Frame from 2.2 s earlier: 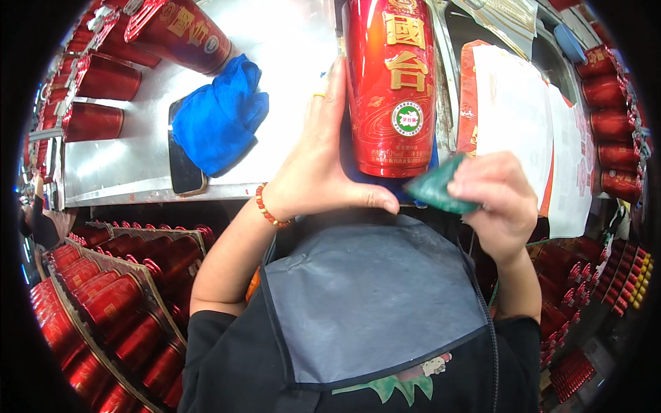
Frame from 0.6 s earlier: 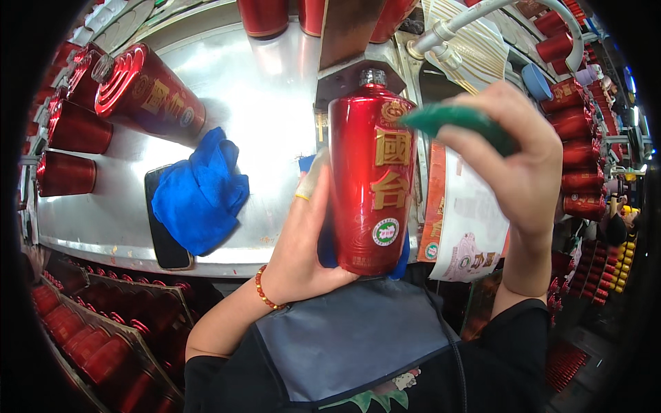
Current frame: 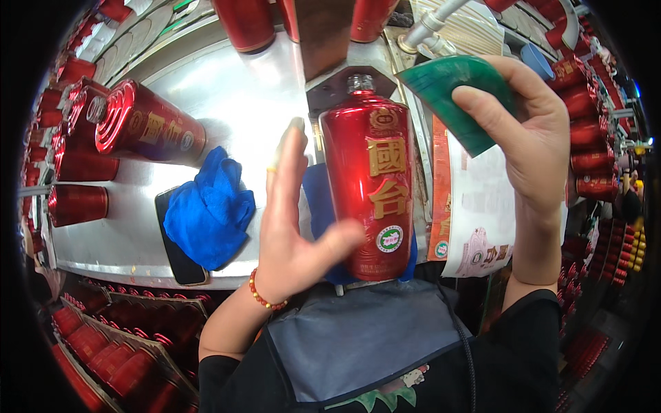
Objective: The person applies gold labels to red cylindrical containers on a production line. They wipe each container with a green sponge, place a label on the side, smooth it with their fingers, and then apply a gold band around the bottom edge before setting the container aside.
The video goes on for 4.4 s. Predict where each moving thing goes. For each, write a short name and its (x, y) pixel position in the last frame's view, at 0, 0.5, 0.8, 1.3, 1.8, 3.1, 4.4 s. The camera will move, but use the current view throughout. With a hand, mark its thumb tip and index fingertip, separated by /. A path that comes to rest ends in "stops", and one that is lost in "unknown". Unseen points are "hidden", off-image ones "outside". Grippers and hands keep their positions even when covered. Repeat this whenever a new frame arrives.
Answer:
green scraper: (454, 95) (453, 130) (453, 127) (446, 135) (434, 121) (422, 99) (455, 146)
left hand: (363, 231)/(297, 130) (349, 152)/(313, 97) (336, 146)/(309, 94) (336, 147)/(320, 88) (335, 154)/(317, 99) (376, 201)/(303, 114) (385, 263)/(310, 158)
right hand: (457, 102)/(453, 69) (458, 131)/(456, 100) (454, 131)/(454, 97) (437, 154)/(435, 123) (425, 145)/(414, 114) (414, 121)/(407, 90) (441, 158)/(440, 145)

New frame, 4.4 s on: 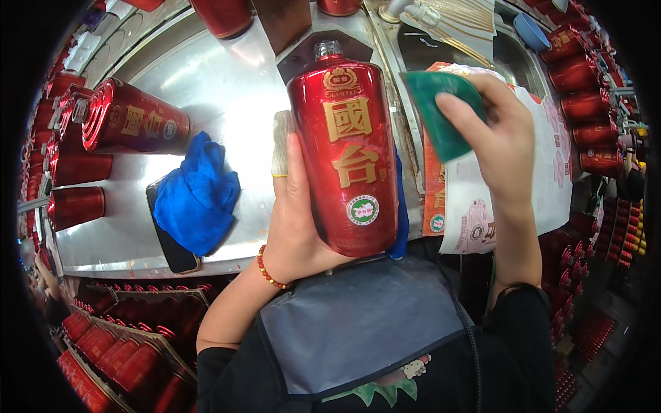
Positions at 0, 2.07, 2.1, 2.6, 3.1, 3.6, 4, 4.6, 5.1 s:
green scraper: (442, 108) (406, 123) (398, 145) (356, 42) (426, 52) (505, 122) (506, 122) (393, 50) (374, 74)
crumpled blue cloth: (196, 196) (196, 196) (196, 196) (196, 196) (211, 172) (345, 153) (363, 115) (220, 193) (220, 193)
left hand: (378, 240)/(290, 132) (368, 229)/(300, 137) (368, 232)/(301, 138) (364, 247)/(305, 141) (225, 192)/(202, 163) (409, 228)/(434, 193) (414, 171)/(423, 135) (301, 237)/(230, 151) (376, 245)/(302, 138)
right hand: (427, 121)/(426, 109) (405, 120)/(402, 87) (397, 136)/(390, 104) (368, 69)/(352, 44) (420, 79)/(415, 57) (500, 127)/(504, 109) (507, 121)/(505, 102) (384, 75)/(371, 48) (377, 67)/(360, 41)

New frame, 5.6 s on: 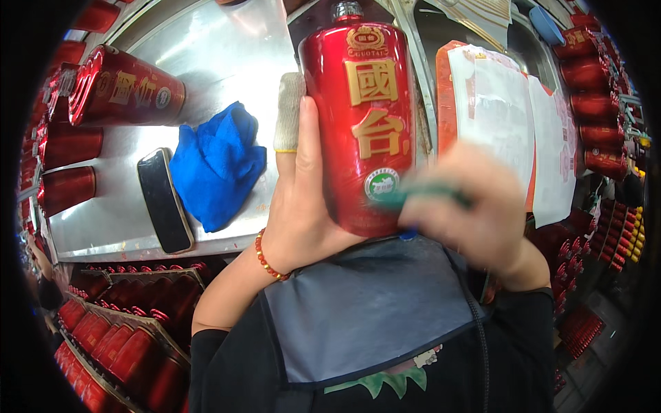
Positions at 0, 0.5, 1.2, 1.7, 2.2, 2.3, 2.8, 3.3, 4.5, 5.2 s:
red bottle with gold lettering: (362, 122) (370, 121) (366, 125) (364, 123) (367, 124) (368, 125) (368, 124) (363, 123) (370, 123) (372, 112)
green scraper: (423, 194) (406, 196) (415, 143) (426, 140) (435, 50) (459, 13) (432, 39) (424, 25) (422, 203) (404, 254)
left hand: (388, 213)/(300, 94) (389, 203)/(310, 92) (382, 209)/(304, 96) (383, 209)/(304, 97) (385, 216)/(311, 99) (384, 217)/(310, 102) (389, 215)/(310, 99) (382, 214)/(305, 99) (388, 198)/(330, 98) (374, 201)/(314, 105)
right hand: (420, 192)/(414, 171) (435, 214)/(418, 192) (440, 172)/(423, 139) (438, 144)/(432, 105) (435, 49)/(436, 22) (435, 48)/(434, 20) (427, 38)/(423, 11) (422, 41)/(418, 16) (436, 232)/(422, 213) (422, 240)/(416, 231)

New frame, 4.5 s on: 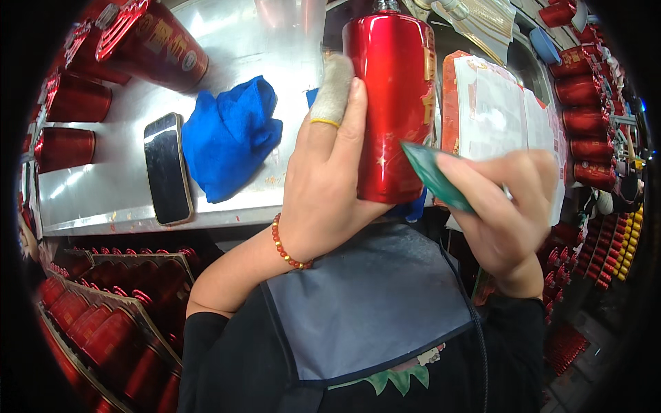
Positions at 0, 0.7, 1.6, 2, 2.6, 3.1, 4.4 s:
red bottle with gold lettering: (391, 103) (392, 95) (369, 99) (366, 103) (373, 104) (431, 145) (431, 145)
green scraper: (436, 176) (412, 231) (516, 109) (520, 84) (520, 74) (568, 184) (458, 239)
thin gold band strip: hidden hidden hidden hidden (491, 59) (515, 115) (383, 194)
left hand: (396, 181)/(362, 74) (382, 185)/(343, 81) (370, 182)/(398, 126) (367, 198)/(348, 120) (375, 199)/(358, 120) (456, 265)/(479, 94) (323, 186)/(302, 164)
right hand: (445, 207)/(438, 181) (429, 221)/(427, 205) (522, 93)/(515, 84) (507, 58)/(508, 71) (508, 56)/(510, 57) (541, 127)/(541, 124) (422, 197)/(425, 195)

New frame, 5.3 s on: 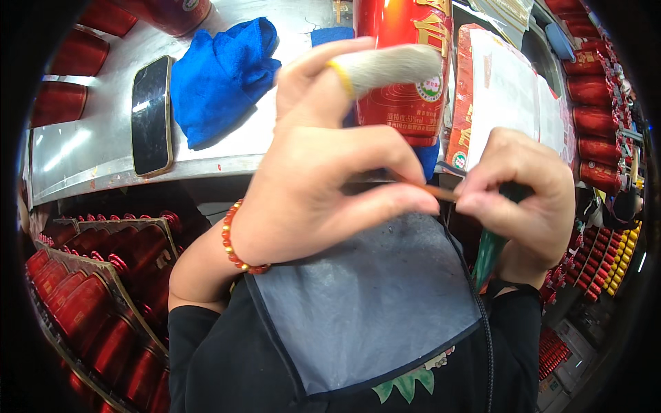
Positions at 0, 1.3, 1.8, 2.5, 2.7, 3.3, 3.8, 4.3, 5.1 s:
red bottle with gold lettering: (405, 41) (405, 41) (405, 41) (406, 41) (423, 47) (399, 56) (398, 56) (411, 58) (398, 58)
green scraper: (493, 243) (469, 196) (476, 191) (477, 190) (479, 197) (473, 194) (463, 190) (487, 209) (465, 193)
thin gold band strip: (438, 192) (409, 138) (396, 130) (429, 137) (431, 142) (395, 144) (401, 146) (413, 146) (385, 145)
left hand: (408, 208)/(402, 172) (374, 139)/(355, 128) (387, 189)/(411, 163) (376, 167)/(384, 101) (413, 136)/(419, 46) (386, 139)/(360, 36) (348, 169)/(369, 137) (397, 141)/(418, 72) (371, 136)/(354, 53)
right hand: (459, 205)/(467, 192) (435, 142)/(449, 146) (449, 143)/(458, 147) (451, 145)/(458, 149) (448, 149)/(456, 152) (442, 146)/(447, 151) (426, 144)/(434, 149) (451, 160)/(457, 162) (432, 147)/(436, 151)

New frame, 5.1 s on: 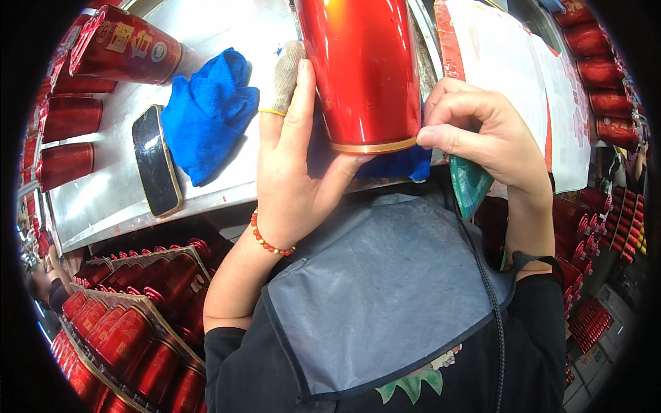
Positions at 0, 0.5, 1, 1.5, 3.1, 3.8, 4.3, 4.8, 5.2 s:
red bottle with gold lettering: (362, 57) (357, 55) (362, 61) (358, 57) (352, 59) (347, 56) (346, 53) (351, 50) (349, 47)
green scraper: (469, 184) (466, 186) (476, 185) (465, 186) (464, 187) (450, 186) stops
thin gold band strip: (376, 148) (381, 148) (383, 150) (380, 150) (374, 148) (382, 147) (382, 145) (372, 147) (360, 148)
left hand: (360, 142)/(315, 65) (383, 174)/(414, 158) (386, 153)/(346, 54) (352, 178)/(337, 136) (365, 158)/(294, 58) (373, 144)/(293, 56) (370, 142)/(294, 56) (334, 182)/(352, 167) (360, 178)/(395, 165)
right hand: (425, 140)/(432, 143) (421, 143)/(427, 145) (427, 141)/(434, 145) (414, 143)/(422, 149) (421, 137)/(407, 80) (403, 144)/(394, 78) (401, 141)/(392, 77) (399, 138)/(392, 78) (405, 138)/(393, 79)

